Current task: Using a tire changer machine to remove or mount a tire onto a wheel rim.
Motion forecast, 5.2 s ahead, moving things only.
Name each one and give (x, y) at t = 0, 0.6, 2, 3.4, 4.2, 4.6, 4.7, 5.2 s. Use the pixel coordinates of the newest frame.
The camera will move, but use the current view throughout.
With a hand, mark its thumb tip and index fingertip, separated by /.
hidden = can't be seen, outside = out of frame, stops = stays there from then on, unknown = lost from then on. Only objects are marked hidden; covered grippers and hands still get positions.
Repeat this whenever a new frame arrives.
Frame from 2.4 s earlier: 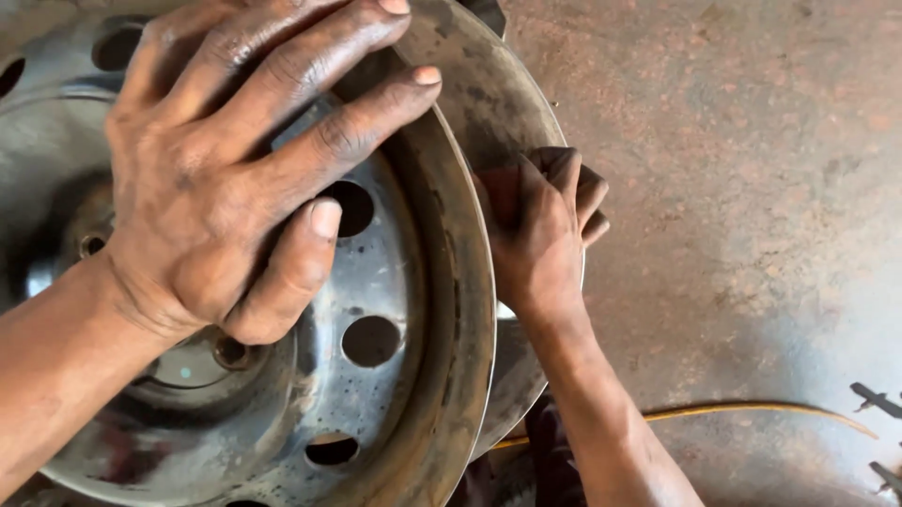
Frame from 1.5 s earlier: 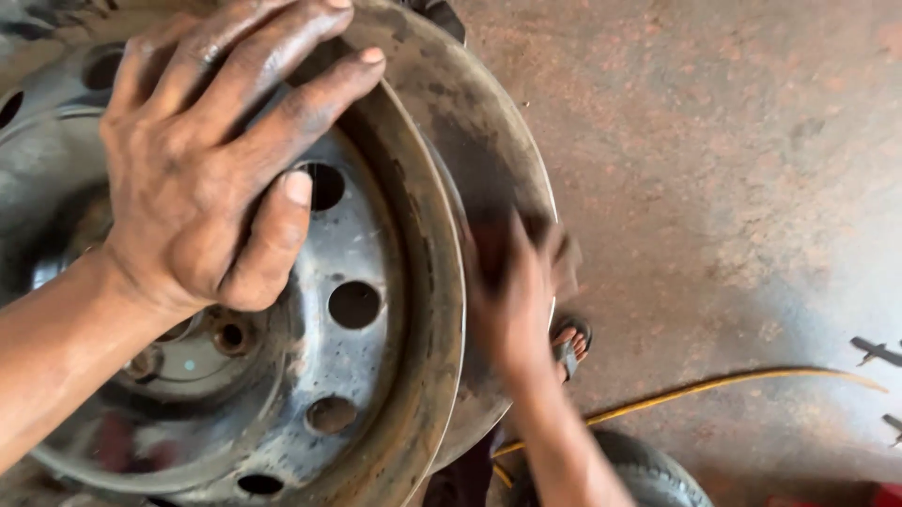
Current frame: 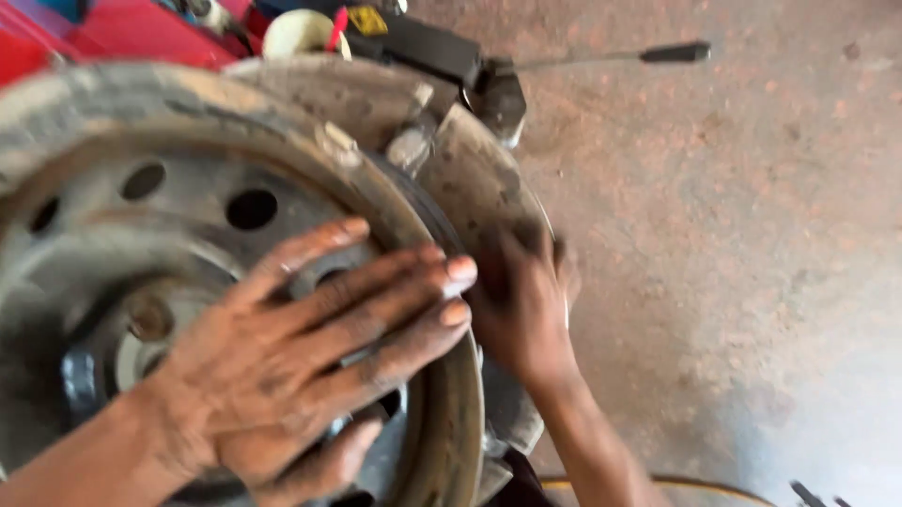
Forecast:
steel wheel rim: (190, 331) (204, 339) (213, 362) (192, 362) (148, 350) (164, 336) (160, 335) (169, 340)
small piece of sandpaper: (490, 270) (488, 274) (502, 343) (502, 346) (484, 332) (479, 250) (482, 266) (467, 223)
left hand: (374, 415)/(447, 301) (288, 290)/(243, 146) (304, 316)/(286, 192) (308, 323)/(295, 196) (294, 409)/(339, 243) (305, 406)/(346, 238) (303, 410)/(348, 243) (306, 419)/(344, 231)
right hand: (461, 269)/(480, 237) (465, 282)/(489, 252) (516, 363)/(520, 324) (473, 340)/(513, 297) (457, 293)/(479, 270) (455, 277)/(481, 251) (459, 273)/(475, 255) (449, 246)/(465, 231)

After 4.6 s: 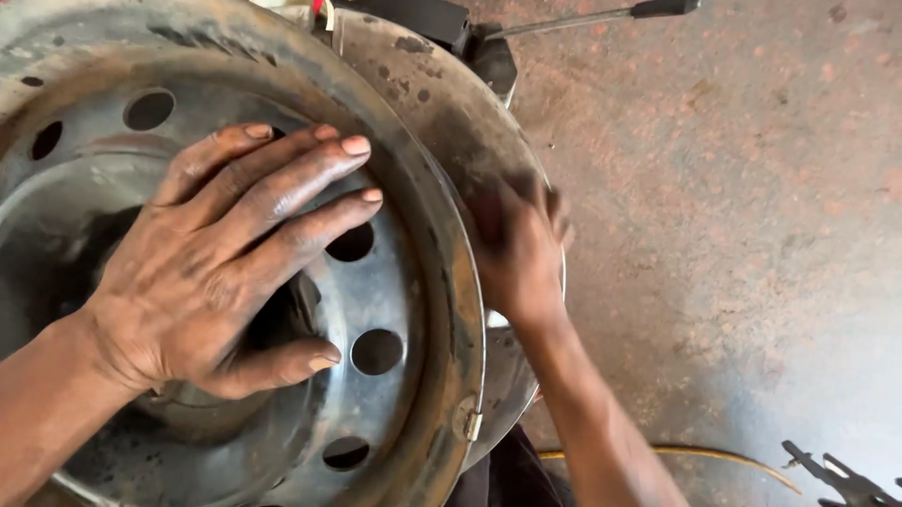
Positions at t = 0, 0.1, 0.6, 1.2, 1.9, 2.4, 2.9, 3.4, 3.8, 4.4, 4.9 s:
steel wheel rim: (197, 296) (194, 295) (204, 299) (210, 306) (260, 316) (272, 310) (258, 294) (245, 277) (259, 267) (253, 287) (252, 283)
small piece of sandpaper: (486, 218) (489, 234) (474, 192) (496, 377) (507, 318) (508, 309) (511, 317) (491, 235) (509, 281) (480, 197) (512, 366)
left hand: (336, 361)/(365, 201) (335, 365)/(368, 205) (339, 372)/(363, 193) (342, 365)/(359, 199) (356, 366)/(372, 208) (358, 366)/(377, 205) (349, 362)/(373, 202) (334, 383)/(397, 251) (354, 339)/(405, 212) (368, 332)/(392, 188) (370, 323)/(385, 187)
right hand: (464, 246)/(487, 220) (467, 241)/(481, 224) (456, 215)/(472, 201) (464, 381)/(505, 337) (457, 401)/(483, 318) (466, 388)/(495, 303) (481, 372)/(486, 297) (466, 340)/(473, 257) (471, 350)/(477, 284) (471, 293)/(458, 236) (476, 373)/(487, 345)

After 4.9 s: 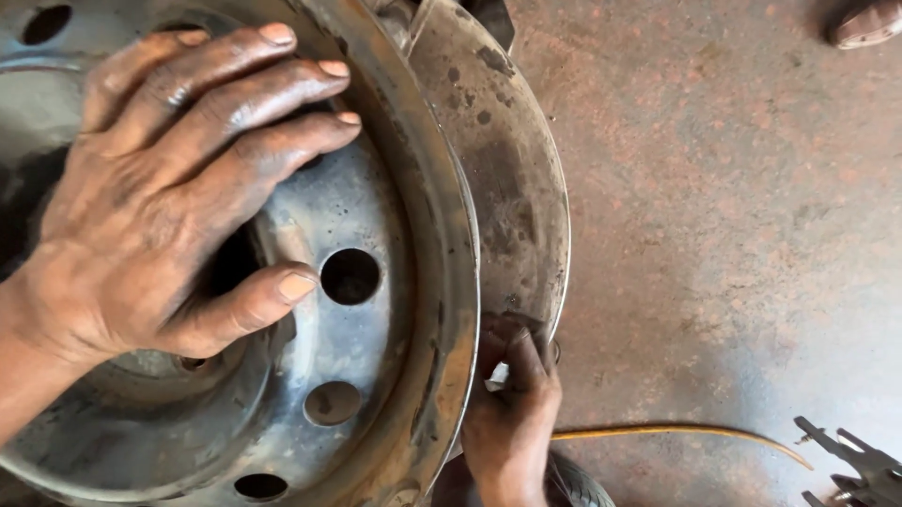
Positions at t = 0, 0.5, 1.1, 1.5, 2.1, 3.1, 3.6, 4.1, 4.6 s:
steel wheel rim: (169, 239) (163, 236) (107, 203) (132, 192) (103, 174) (62, 150) (60, 123) (105, 162) (146, 165)
small piece of sandpaper: (496, 345) (491, 341) (479, 294) (479, 214) (471, 166) (466, 155) (470, 316) (506, 369) (474, 309)
left hand: (317, 286)/(338, 134) (315, 284)/(329, 135) (278, 184)/outside (287, 169)/outside (267, 146)/outside (240, 129)/outside (253, 134)/outside (262, 148)/(253, 19) (290, 143)/(279, 27)
right hand: (459, 354)/(469, 324) (484, 275)/(524, 230) (454, 238)/(472, 202) (450, 209)/(468, 186) (433, 165)/(464, 145) (439, 175)/(452, 161) (457, 288)/(489, 247) (483, 318)/(501, 290) (413, 375)/(437, 313)

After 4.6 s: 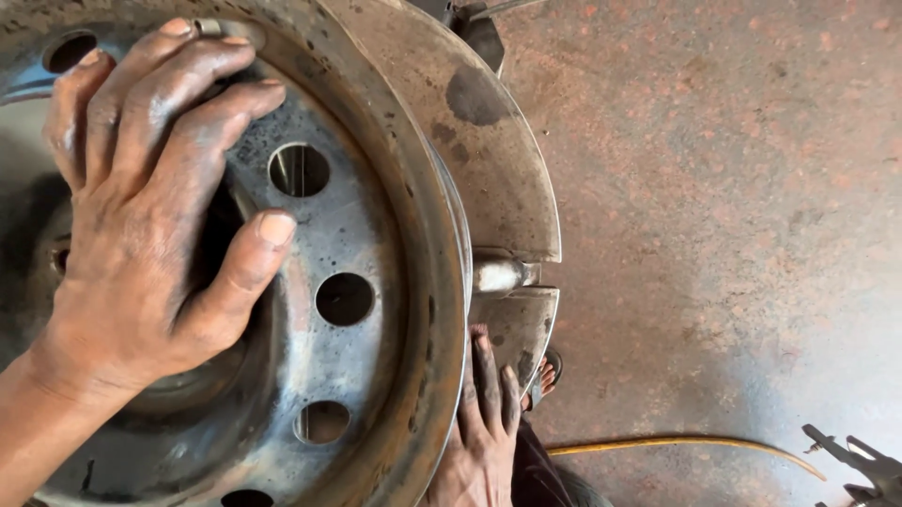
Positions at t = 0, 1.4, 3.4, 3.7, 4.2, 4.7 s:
steel wheel rim: (162, 253) (73, 237) outside (17, 261) (89, 189) (122, 129)
small piece of sandpaper: (479, 338) (472, 272) hidden (535, 282) (522, 250) (509, 142)
left hand: (291, 225)/(279, 106) (271, 233)/(254, 99) (133, 275)/(74, 118) (299, 234)/(299, 78) (322, 244)/(337, 97) (333, 238)/(354, 101)
right hand: (421, 405)/(443, 344) (444, 335)/(433, 275) (527, 259)/(554, 239) (482, 270)/(500, 259) (481, 202)/(492, 214) (481, 153)/(489, 149)

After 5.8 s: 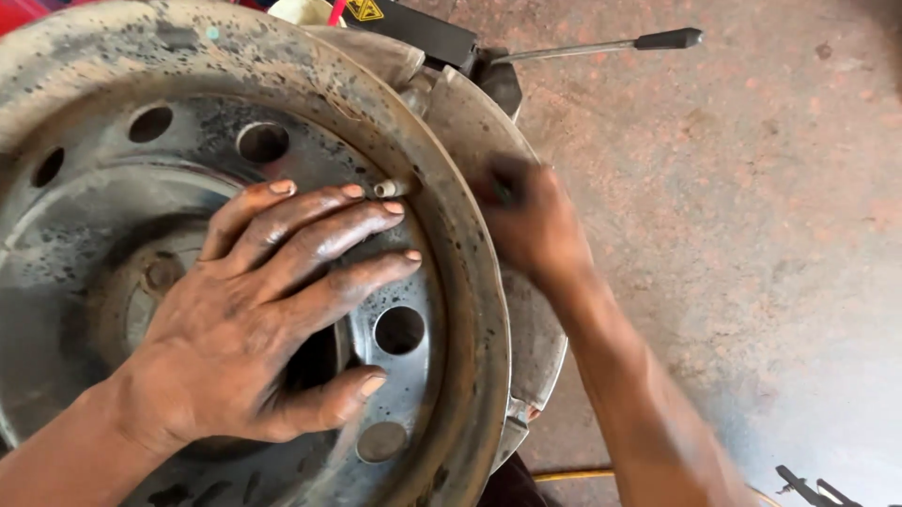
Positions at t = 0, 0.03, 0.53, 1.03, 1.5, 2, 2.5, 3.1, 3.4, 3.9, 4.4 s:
steel wheel rim: (225, 289) (227, 294) (240, 304) (262, 319) (271, 350) (280, 328) (328, 219) (314, 254) (300, 247) (289, 238) (300, 245)
small piece of sandpaper: (496, 187) (492, 187) (527, 358) (528, 341) (515, 375) (520, 358) (524, 341) (527, 332) (528, 316) (513, 229) (516, 224)
left hand: (384, 386)/(407, 264) (386, 387)/(409, 265) (388, 381)/(411, 257) (397, 372)/(409, 259) (401, 382)/(414, 262) (383, 407)/(405, 271) (398, 291)/(414, 270) (401, 359)/(423, 277) (384, 329)/(418, 279) (373, 348)/(420, 318) (361, 345)/(379, 273)
right hand: (479, 205)/(495, 216) (478, 202)/(493, 211) (506, 310)/(505, 299) (501, 338)/(519, 328) (473, 392)/(494, 379) unknown

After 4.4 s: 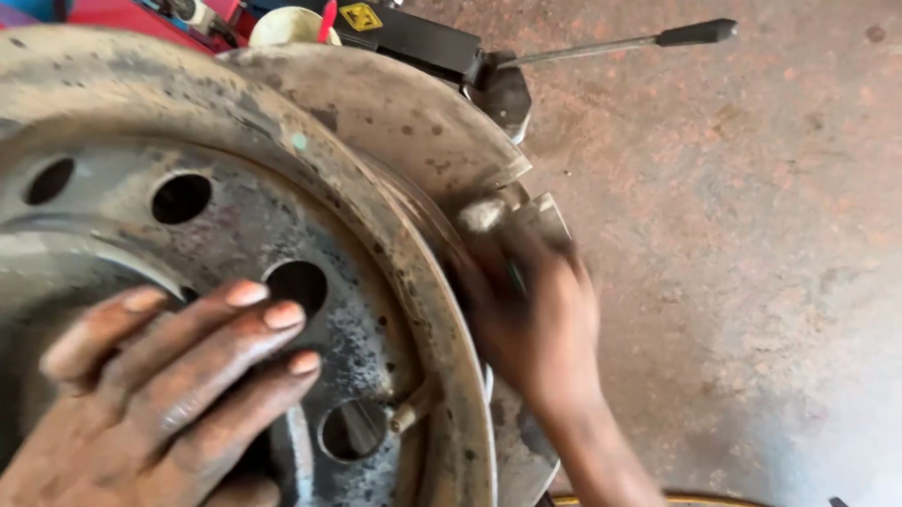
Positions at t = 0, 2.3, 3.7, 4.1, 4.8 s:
steel wheel rim: (183, 345) (187, 323) (298, 425) (303, 438) (247, 495)
small piece of sandpaper: (500, 270) (545, 373) (529, 411) (531, 442) outside
left hand: (281, 471)/(300, 372) (210, 399)/(207, 373) (304, 459)/(349, 393) (320, 455)/(362, 379) (322, 466)/(356, 371)
right hand: (471, 269)/(473, 271) (490, 331)/(504, 322) (538, 423)/(539, 409) (525, 459)/(557, 415) outside/(510, 484)

